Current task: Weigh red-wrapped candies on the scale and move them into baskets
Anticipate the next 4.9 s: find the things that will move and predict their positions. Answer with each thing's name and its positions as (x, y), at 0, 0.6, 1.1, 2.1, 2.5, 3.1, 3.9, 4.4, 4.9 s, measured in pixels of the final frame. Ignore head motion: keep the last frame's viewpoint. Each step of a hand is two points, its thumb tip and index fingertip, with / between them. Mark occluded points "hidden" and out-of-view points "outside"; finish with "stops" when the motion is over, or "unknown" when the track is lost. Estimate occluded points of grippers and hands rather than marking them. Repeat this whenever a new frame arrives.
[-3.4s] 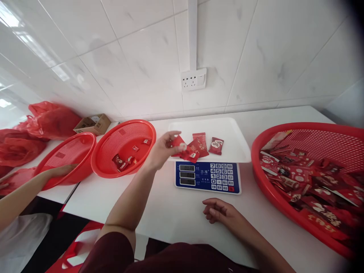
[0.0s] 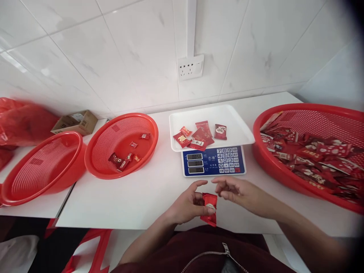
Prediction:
red perforated plastic basket: (122, 145) (122, 145) (122, 145) (122, 145) (122, 145) (122, 145) (102, 148) (78, 153) (63, 157)
red perforated plastic basket: (43, 168) (43, 168) (43, 168) (43, 168) (38, 170) (67, 256) (129, 226) (132, 193) (125, 165)
red candy packet with round logo: (209, 209) (226, 209) (230, 207) (228, 207) (229, 203) (228, 205) (228, 205) (228, 203) (228, 201)
left hand: (215, 213)/(207, 183) (197, 167)/(185, 147) (205, 141)/(192, 124) (143, 160)/(135, 147) (75, 165)/(70, 168) (119, 188)/(120, 174) (128, 171)/(120, 162) (119, 151)/(105, 152) (105, 150)/(92, 149)
right hand: (218, 190)/(210, 183) (224, 199)/(224, 200) (229, 197)/(225, 199) (225, 196)/(223, 198) (228, 192)/(225, 195) (227, 193)/(224, 196) (227, 194)/(224, 196) (228, 193)/(225, 195) (227, 190)/(224, 193)

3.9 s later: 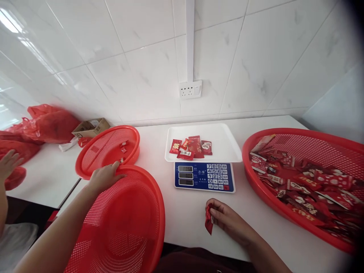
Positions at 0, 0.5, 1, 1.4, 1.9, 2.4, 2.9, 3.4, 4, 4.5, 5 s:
red perforated plastic basket: (108, 151) (89, 153) (78, 154) (73, 156) stops
red perforated plastic basket: (117, 224) (126, 195) (125, 168) (133, 152) (128, 153) stops
red candy packet with round logo: (209, 220) (209, 218) (210, 216) (209, 215) (203, 211) (202, 211) (202, 152) hidden hidden hidden (197, 148)
large red candy packet: (196, 146) (196, 146) (196, 146) (196, 146) (196, 146) (196, 146) (196, 146) (196, 146) (195, 144) (194, 142) (159, 153)
red candy with white label: (185, 153) (185, 153) (185, 153) (185, 153) (189, 157) (140, 144) stops
red candy with gold print: (175, 146) (175, 146) (175, 146) (175, 146) (175, 146) (177, 146) (150, 159) (128, 171) stops
left hand: (125, 173)/(121, 165) (121, 155)/(110, 155) (111, 153)/(101, 150) (123, 143)/(116, 134) (191, 164)/(194, 158) (175, 147)/(174, 139) (161, 143)/(168, 136) (160, 161)/(163, 156) (161, 166)/(163, 161) stops
right hand: (209, 209)/(208, 211) (210, 207)/(208, 209) (209, 205)/(208, 208) (209, 205)/(208, 208) (204, 201)/(205, 205) (204, 200)/(205, 204) (196, 153)/(198, 150) (187, 148)/(193, 150) (180, 146)/(181, 144) (191, 144)/(194, 133) (183, 136)/(185, 124)

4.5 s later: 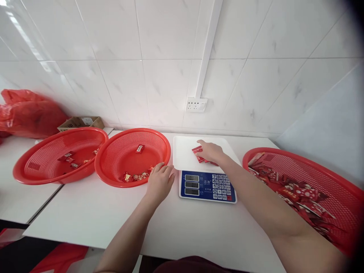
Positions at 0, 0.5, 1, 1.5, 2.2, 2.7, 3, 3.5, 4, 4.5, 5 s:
dark red candy packet with white lettering: (216, 157) (216, 157) (193, 146) (135, 163) stops
large red candy packet: (198, 152) (163, 160) (127, 167) stops
left hand: (173, 173)/(174, 168) (173, 174)/(174, 168) (176, 175)/(177, 169) (185, 186)/(188, 180) (214, 207)/(216, 202) (216, 205)/(218, 201) (219, 208)/(221, 202) (215, 208)/(216, 203) (214, 209)/(216, 205) (209, 209)/(212, 205) (213, 211)/(216, 207)
right hand: (198, 154)/(200, 144) (195, 145)/(196, 134) (198, 147)/(196, 141) (220, 158)/(220, 144) (263, 186)/(257, 180) (288, 198)/(274, 182) (271, 198)/(252, 180) (276, 197)/(261, 178) unknown

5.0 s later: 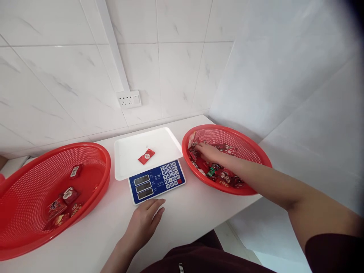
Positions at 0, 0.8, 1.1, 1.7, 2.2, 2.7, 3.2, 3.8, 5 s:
red and white candy packet: hidden (216, 134) (197, 157) (157, 164) (156, 162) (156, 157) stops
red polka-dot candy packet: hidden (204, 139) (179, 159) (133, 202) (144, 214) (151, 217) (139, 228) (155, 224) (146, 156)
red candy packet with pale print: hidden hidden hidden hidden hidden (161, 202) (133, 164) stops
left hand: (161, 209)/(165, 202) (162, 205)/(166, 199) (171, 184)/(164, 161) (135, 196)/(135, 189) (150, 211)/(151, 204) (158, 229)/(160, 218) (141, 220)/(147, 205) (156, 221)/(156, 215) (142, 209)/(146, 204)
right hand: (199, 156)/(194, 149) (212, 137)/(210, 133) (188, 161)/(187, 152) (154, 158)/(158, 145) (144, 156)/(143, 141) (154, 210)/(156, 215) (152, 211)/(147, 208) (158, 224)/(165, 238) (158, 164)/(154, 154)

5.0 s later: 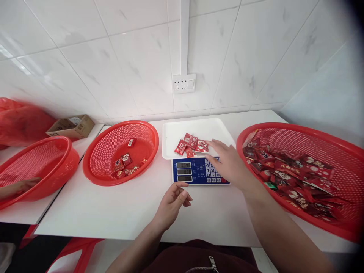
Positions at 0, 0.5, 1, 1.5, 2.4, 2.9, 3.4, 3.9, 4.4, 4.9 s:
dark red candy packet: hidden hidden (272, 161) (225, 141) (213, 210) (194, 194) (182, 146) (189, 145) stops
bright orange-red candy packet: hidden hidden hidden hidden (216, 198) (212, 177) (217, 187) (216, 203) (223, 202) hidden
left hand: (186, 190)/(187, 186) (203, 199)/(201, 199) (202, 197)/(200, 195) (206, 202)/(203, 199) (216, 212)/(217, 209) (195, 195)/(196, 193) (183, 152)/(178, 141) (210, 208)/(209, 212) (209, 207)/(209, 207) (207, 183)/(204, 161)
right hand: (207, 153)/(203, 142) (277, 192)/(264, 185) (280, 165)/(274, 166) (230, 144)/(229, 145) (209, 191)/(202, 184) (212, 175)/(210, 166) (216, 184)/(213, 173) (215, 199)/(207, 189) (223, 199)/(214, 189) (254, 185)/(253, 171)

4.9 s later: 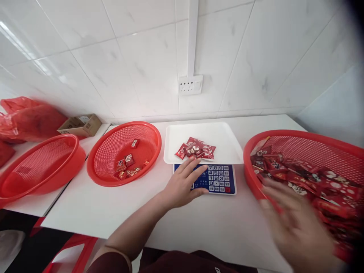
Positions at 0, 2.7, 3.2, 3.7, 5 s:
red perforated plastic basket: (40, 167) (100, 146) (29, 189) (25, 194) (25, 194)
red perforated plastic basket: (125, 153) (109, 223) (100, 209) (122, 152) (118, 153)
left hand: (209, 193)/(207, 169) (106, 171)/(100, 165) (90, 165)/(77, 169) (105, 156)/(97, 149) (187, 152)/(193, 146)
right hand: (261, 201)/(261, 185) (202, 209)/(196, 208) (202, 208)/(196, 208) (202, 208)/(196, 208) (212, 175)/(206, 170)

